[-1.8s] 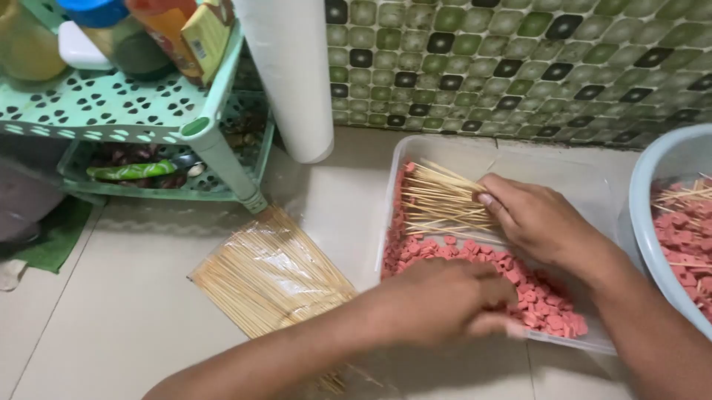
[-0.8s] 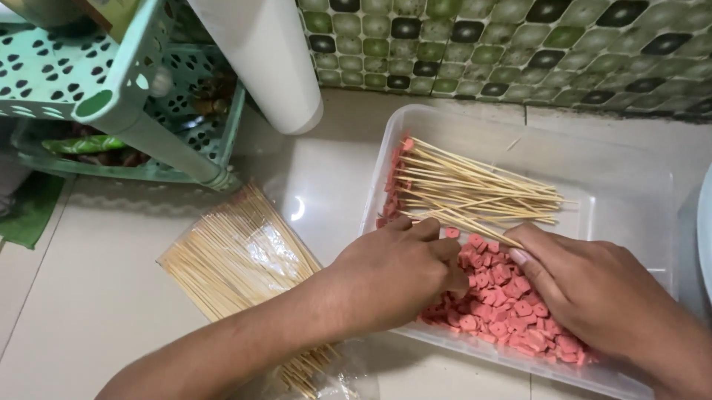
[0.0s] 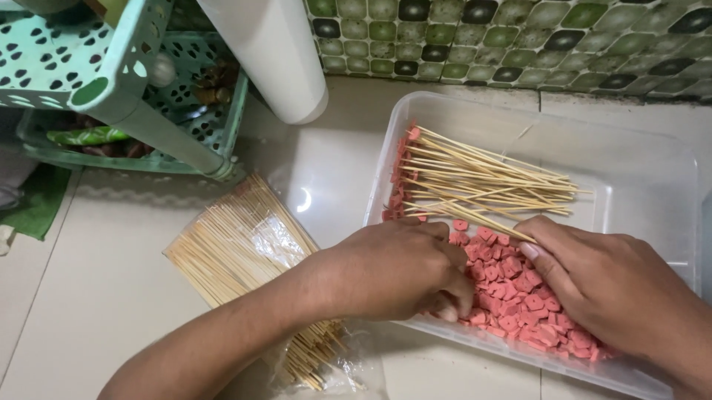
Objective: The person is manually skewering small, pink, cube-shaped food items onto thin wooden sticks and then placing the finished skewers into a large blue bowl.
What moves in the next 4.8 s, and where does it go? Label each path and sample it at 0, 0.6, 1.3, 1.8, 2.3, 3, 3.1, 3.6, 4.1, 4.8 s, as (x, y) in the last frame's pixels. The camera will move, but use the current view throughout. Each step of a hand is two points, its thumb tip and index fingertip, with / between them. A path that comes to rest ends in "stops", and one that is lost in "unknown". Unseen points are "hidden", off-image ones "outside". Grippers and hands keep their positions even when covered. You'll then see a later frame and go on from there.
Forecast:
small bunch of wooden skewers: (506, 230) (501, 234) (506, 234) (549, 207) (577, 206) stops
small pink food piece: hidden hidden hidden (513, 254) (490, 193) (474, 158) (476, 160) (481, 161) (484, 167) (475, 163)
left hand: (452, 320)/(463, 317) (459, 318)/(480, 328) (440, 312)/(464, 327) (509, 254)/(529, 248) (489, 202)/(501, 185) (476, 174)/(482, 146) (478, 180)/(481, 149) (475, 172)/(487, 151) (473, 172)/(488, 157) (458, 173)/(482, 158)
right hand: (530, 258)/(523, 246) (523, 260)/(516, 252) (524, 259)/(515, 249) (554, 233)/(531, 212) (566, 225)/(566, 201) (564, 228)/(564, 212) (563, 228)/(565, 214) (566, 224)/(564, 205) (566, 226)/(564, 210) (569, 221)/(560, 206)

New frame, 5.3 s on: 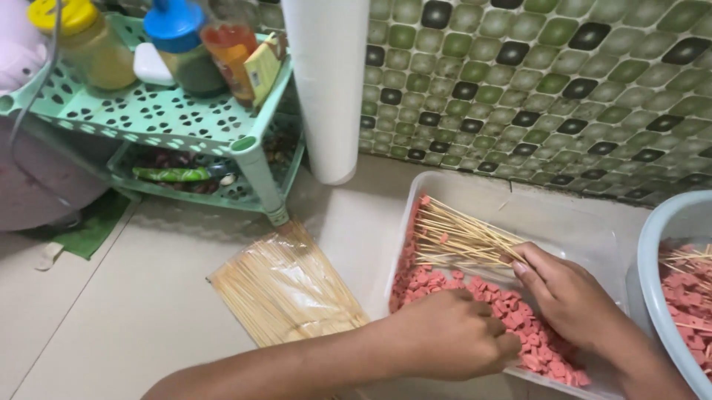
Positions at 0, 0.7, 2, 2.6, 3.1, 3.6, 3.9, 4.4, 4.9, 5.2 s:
small bunch of wooden skewers: (515, 254) (479, 238) (507, 229) (495, 258) (493, 263) (492, 263) (499, 256) (521, 254) stops
left hand: (514, 352)/(485, 346) (501, 344)/(493, 334) (485, 314)/(487, 321) (443, 304)/(464, 306) (429, 304)/(460, 303) (429, 305)/(451, 306) (454, 312)/(460, 303) (471, 220)/(471, 212) stops
right hand: (519, 269)/(517, 275) (483, 250)/(474, 256) (520, 246)/(501, 232) (511, 278)/(492, 252) (509, 282)/(492, 258) (510, 280)/(490, 259) (514, 273)/(496, 253) (526, 268)/(525, 253) stops

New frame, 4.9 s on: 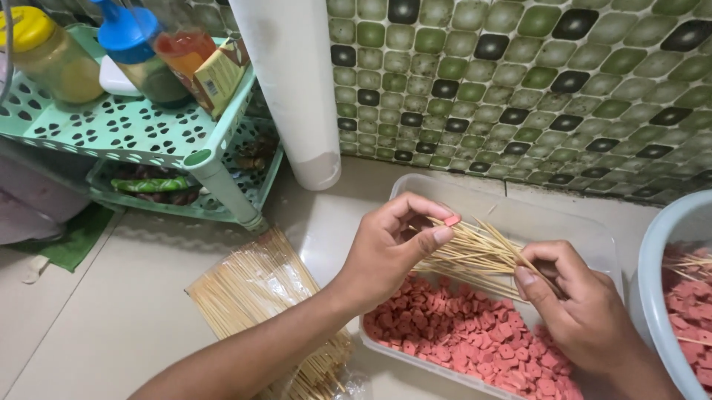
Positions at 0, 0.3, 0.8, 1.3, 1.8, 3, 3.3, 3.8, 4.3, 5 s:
small bunch of wooden skewers: (518, 258) (518, 258) (517, 262) (519, 260) (521, 255) (484, 250) (469, 249) (470, 241) stops
small pink food piece: (452, 220) (453, 226) (457, 232) (462, 233) (453, 226) hidden hidden hidden hidden hidden
left hand: (450, 232)/(450, 220) (451, 237)/(450, 222) (459, 244)/(456, 226) (452, 226)/(458, 227) (445, 219)/(449, 226) (491, 361)/(491, 355) (489, 367)/(496, 360) (489, 366)/(499, 357) (493, 366)/(498, 355) (485, 364)/(496, 356)
right hand: (525, 277)/(522, 265) (524, 277)/(521, 265) (521, 279)/(519, 266) (526, 279)/(521, 267) (525, 273)/(519, 258) (489, 266)/(481, 262) (468, 262)/(467, 266) (474, 256)/(468, 259) (470, 250)/(467, 256) (472, 249)/(467, 253)

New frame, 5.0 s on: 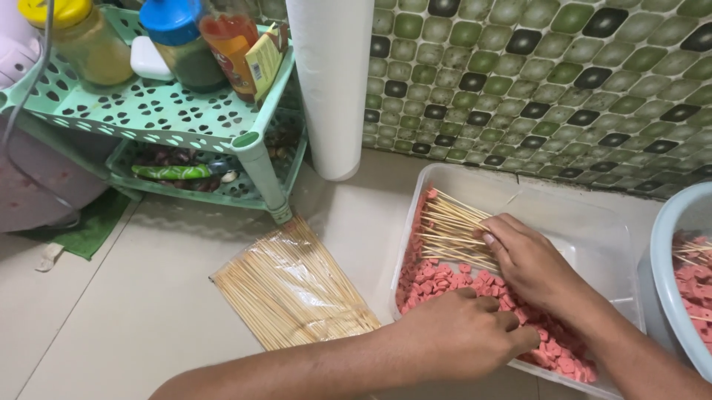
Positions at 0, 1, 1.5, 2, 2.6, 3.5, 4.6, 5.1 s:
small bunch of wooden skewers: (484, 228) (508, 203) (519, 197) (517, 198) (492, 223) (484, 228) (504, 262) (505, 263)
left hand: (507, 345)/(516, 337) (461, 183)/(447, 153) (457, 205)/(458, 186) (459, 203)/(452, 176) (536, 374)/(519, 337) (533, 371)/(511, 334) (440, 304)/(464, 288) (449, 326)/(469, 318)
right hand: (487, 238)/(481, 243) (510, 215)/(489, 217) (525, 209)/(504, 205) (523, 210)/(502, 205) (495, 231)/(478, 230) (490, 238)/(475, 235) (527, 290)/(508, 258) (523, 291)/(508, 265)

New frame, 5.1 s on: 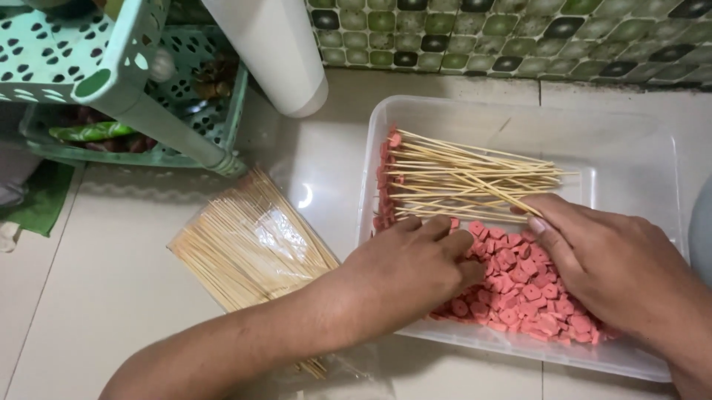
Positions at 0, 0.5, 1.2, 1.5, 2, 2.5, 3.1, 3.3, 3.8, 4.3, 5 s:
small bunch of wooden skewers: (515, 202) (514, 208) (570, 173) (574, 171) (567, 176) (560, 181) (563, 197) (559, 197) (556, 198) (558, 199) (561, 202)
small pink food piece: hidden hidden hidden hidden hidden (499, 293) (459, 146) (457, 149) (464, 154) (470, 154) (485, 162)
left hand: (440, 283)/(465, 272) (456, 299)/(474, 303) (499, 291)/(513, 287) (461, 272)/(489, 259) (442, 270)/(453, 265) (500, 306)/(490, 287) (461, 161)/(458, 141) (461, 162)/(458, 145) (465, 172)/(461, 152) (467, 172)/(464, 150) (475, 172)/(480, 154)
right hand: (536, 236)/(520, 203) (539, 237)/(534, 229) (581, 202)/(551, 176) (578, 198)/(548, 170) (576, 202)/(551, 174) (569, 208)/(547, 180) (562, 220)/(566, 194) (562, 220)/(562, 197) stops

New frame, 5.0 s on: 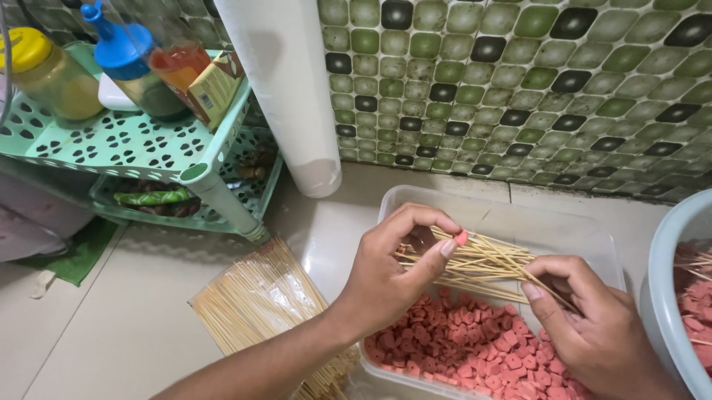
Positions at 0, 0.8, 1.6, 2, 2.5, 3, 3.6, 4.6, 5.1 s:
small bunch of wooden skewers: (527, 276) (529, 256) (485, 244) (463, 227) (460, 231) (459, 232) (466, 220) (458, 236) (478, 217)
small pink food piece: (461, 238) (461, 228) (402, 216) (403, 213) (404, 213) (404, 213) (401, 214) hidden hidden
left hand: (453, 244)/(457, 232) (462, 269)/(465, 268) (507, 399)/(486, 372) outside/(488, 370) outside/(490, 371) outside/(483, 372) outside/(478, 378) (501, 399)/(478, 378) (495, 378)/(469, 369)
right hand: (529, 294)/(527, 276) (534, 275)/(526, 263) (495, 256)/(475, 243) (471, 238)/(459, 233) (467, 239)/(456, 234) (469, 242)/(454, 231) (474, 231)/(465, 226) (463, 247)/(455, 234) (467, 228)/(473, 208)

